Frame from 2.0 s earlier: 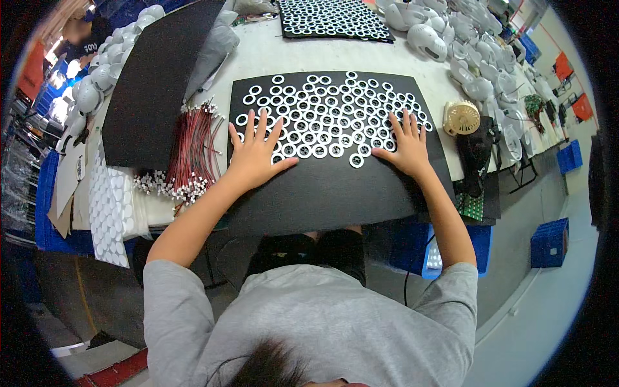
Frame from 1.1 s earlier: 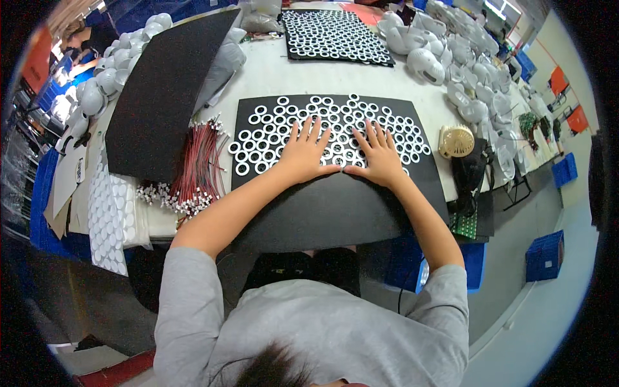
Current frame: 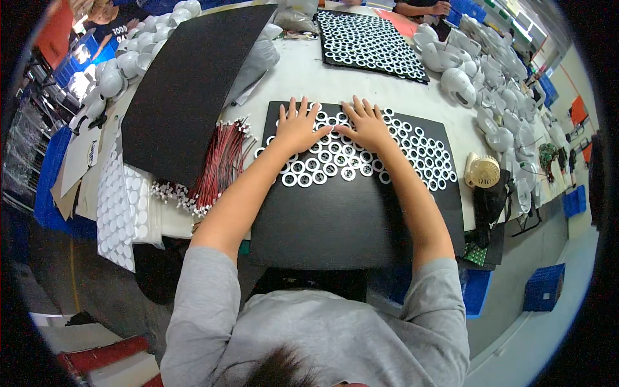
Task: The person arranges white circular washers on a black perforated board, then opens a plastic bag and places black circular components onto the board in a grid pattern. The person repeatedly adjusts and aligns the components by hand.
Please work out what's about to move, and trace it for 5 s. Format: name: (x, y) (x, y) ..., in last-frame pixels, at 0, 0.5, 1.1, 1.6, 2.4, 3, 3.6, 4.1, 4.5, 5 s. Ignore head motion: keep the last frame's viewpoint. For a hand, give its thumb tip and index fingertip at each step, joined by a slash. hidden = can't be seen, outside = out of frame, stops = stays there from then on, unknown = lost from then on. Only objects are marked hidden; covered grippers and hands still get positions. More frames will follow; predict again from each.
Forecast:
left hand: (329, 129)/(314, 103) (302, 144)/(276, 119) (292, 128)/(271, 108) (296, 141)/(285, 118) (302, 145)/(291, 123) (297, 149)/(282, 121) (297, 148)/(281, 121) (298, 151)/(279, 121) (295, 138)/(275, 112) (303, 132)/(281, 108)
right hand: (335, 129)/(345, 102) (312, 128)/(327, 99) (294, 126)/(297, 102) (300, 130)/(298, 119) (321, 104)/(320, 101) (292, 132)/(286, 116) (299, 134)/(298, 127) (295, 133)/(299, 123) (290, 123)/(295, 103) (311, 122)/(325, 100)

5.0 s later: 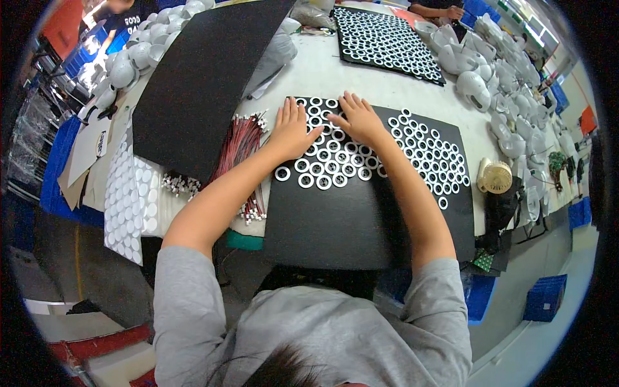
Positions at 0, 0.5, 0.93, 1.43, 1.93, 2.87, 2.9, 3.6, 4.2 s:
left hand: (319, 128)/(297, 103) (322, 127)/(304, 99) (376, 139)/(360, 104) (373, 130)/(360, 101) (367, 129)/(363, 101) (357, 125)/(345, 99) (357, 125)/(345, 99) (419, 188)/(414, 148) (409, 137)/(393, 103)
right hand: (328, 118)/(342, 97) (347, 121)/(360, 93) (401, 130)/(411, 111) (380, 131)/(383, 109) (369, 131)/(374, 107) (356, 130)/(371, 102) (358, 129)/(374, 101) (425, 180)/(440, 152) (414, 192)/(430, 149)

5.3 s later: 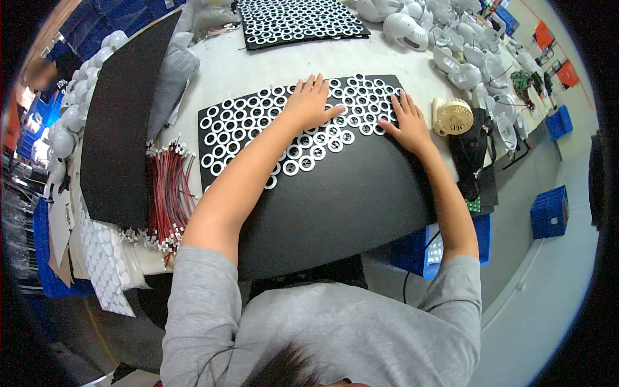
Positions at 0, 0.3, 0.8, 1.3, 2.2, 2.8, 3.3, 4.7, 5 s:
cluster of white ring washers: (309, 120) (308, 119) (305, 126) (297, 128) (300, 123) stops
left hand: (341, 110)/(325, 81) (341, 109)/(325, 81) (378, 96)/(363, 72) (374, 84)/(363, 59) (256, 183)/(234, 138) (265, 179)/(239, 131) (272, 174)/(259, 140) (258, 158)/(230, 129) (262, 160)/(235, 131)
right hand: (380, 121)/(395, 94) (378, 107)/(391, 86) (379, 104)/(388, 82) (379, 97)/(386, 74) unknown

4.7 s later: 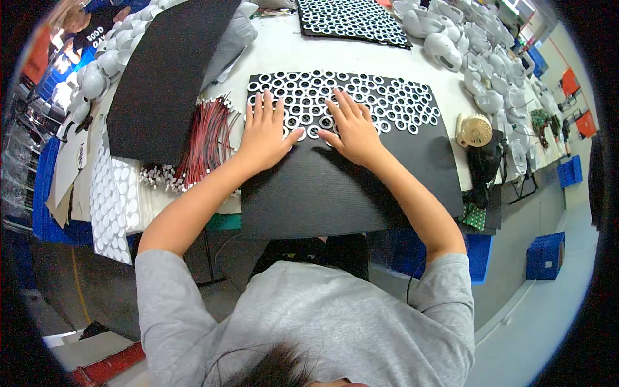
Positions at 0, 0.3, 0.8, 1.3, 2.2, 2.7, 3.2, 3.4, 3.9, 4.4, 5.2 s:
left hand: (299, 130)/(277, 98) (300, 134)/(279, 102) (278, 92)/(250, 77) (287, 96)/(260, 74) (355, 98)/(340, 71) (360, 94)/(343, 63) (358, 141)/(346, 104) (357, 140)/(346, 103) (307, 79)/(284, 59) (308, 97)/(295, 75) (274, 77)/(248, 66)
right hand: (320, 133)/(330, 102) (314, 135)/(325, 106) (326, 130)/(339, 96) (364, 94)/(377, 78) (352, 128)/(368, 95) (353, 123)/(372, 93) (354, 92)/(365, 68) (347, 95)/(357, 75) (333, 90)/(342, 67) (318, 96)/(327, 73) (388, 84)/(402, 70)

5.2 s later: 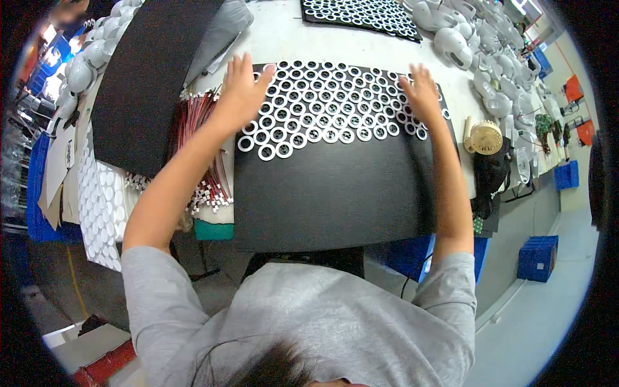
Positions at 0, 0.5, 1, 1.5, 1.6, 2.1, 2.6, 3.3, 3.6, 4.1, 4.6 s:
cluster of white ring washers: (342, 104) (346, 104) (344, 102) (347, 102) (345, 101) (350, 116) (355, 99) (353, 101) (349, 100) (338, 103) (338, 103)
plain black foam sheet: (148, 79) (148, 79) (148, 79) (148, 79) (148, 79) (148, 79) (148, 79) (148, 79) (148, 79) (148, 79) (124, 64)
left hand: (272, 67)/(243, 53) (288, 121)/(257, 89) (293, 83)/(264, 64) (295, 140)/(262, 99) (297, 140)/(264, 97) (124, 151)/(172, 171) (306, 60)/(297, 44) (310, 65)/(286, 46) (301, 65)/(276, 43) (144, 147)/(128, 122) (150, 92)/(140, 83)
right hand: (397, 79)/(412, 65) (412, 99)/(428, 89) (418, 94)/(431, 85) (423, 143)/(427, 118) (422, 172)/(427, 143) (429, 240)/(417, 224) (404, 252)/(390, 247) (394, 257)/(383, 255) (388, 255)/(379, 252) (390, 255)/(381, 252) (368, 260)/(358, 258)

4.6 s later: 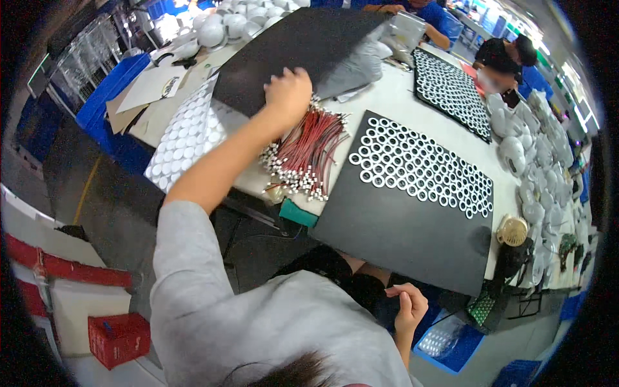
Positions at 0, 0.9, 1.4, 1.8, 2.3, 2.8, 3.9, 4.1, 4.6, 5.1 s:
plain black foam sheet: (290, 53) (135, 46) (160, 106) stops
gray plastic bag: (354, 70) (354, 70) (353, 74) (350, 76) (328, 51) (301, 54) (355, 64) (355, 67) (350, 72) (350, 73)
left hand: (296, 86)/(291, 75) (115, 118)/(115, 99) (149, 153)/(147, 143) (130, 161)/(132, 148) (351, 85)/(348, 44) (307, 68)/(288, 29) (344, 51)/(325, 26) (339, 50)/(322, 26) (292, 44)/(294, 46) (301, 70)/(299, 79)
right hand: (402, 290)/(394, 287) (454, 226)/(444, 226) (401, 74)/(406, 63) (389, 58)/(389, 61) (347, 15)/(350, 18) (294, 18)/(298, 19) (359, 29)/(361, 30) (365, 24)/(366, 23) (350, 13)/(356, 23) (351, 13)/(359, 16)

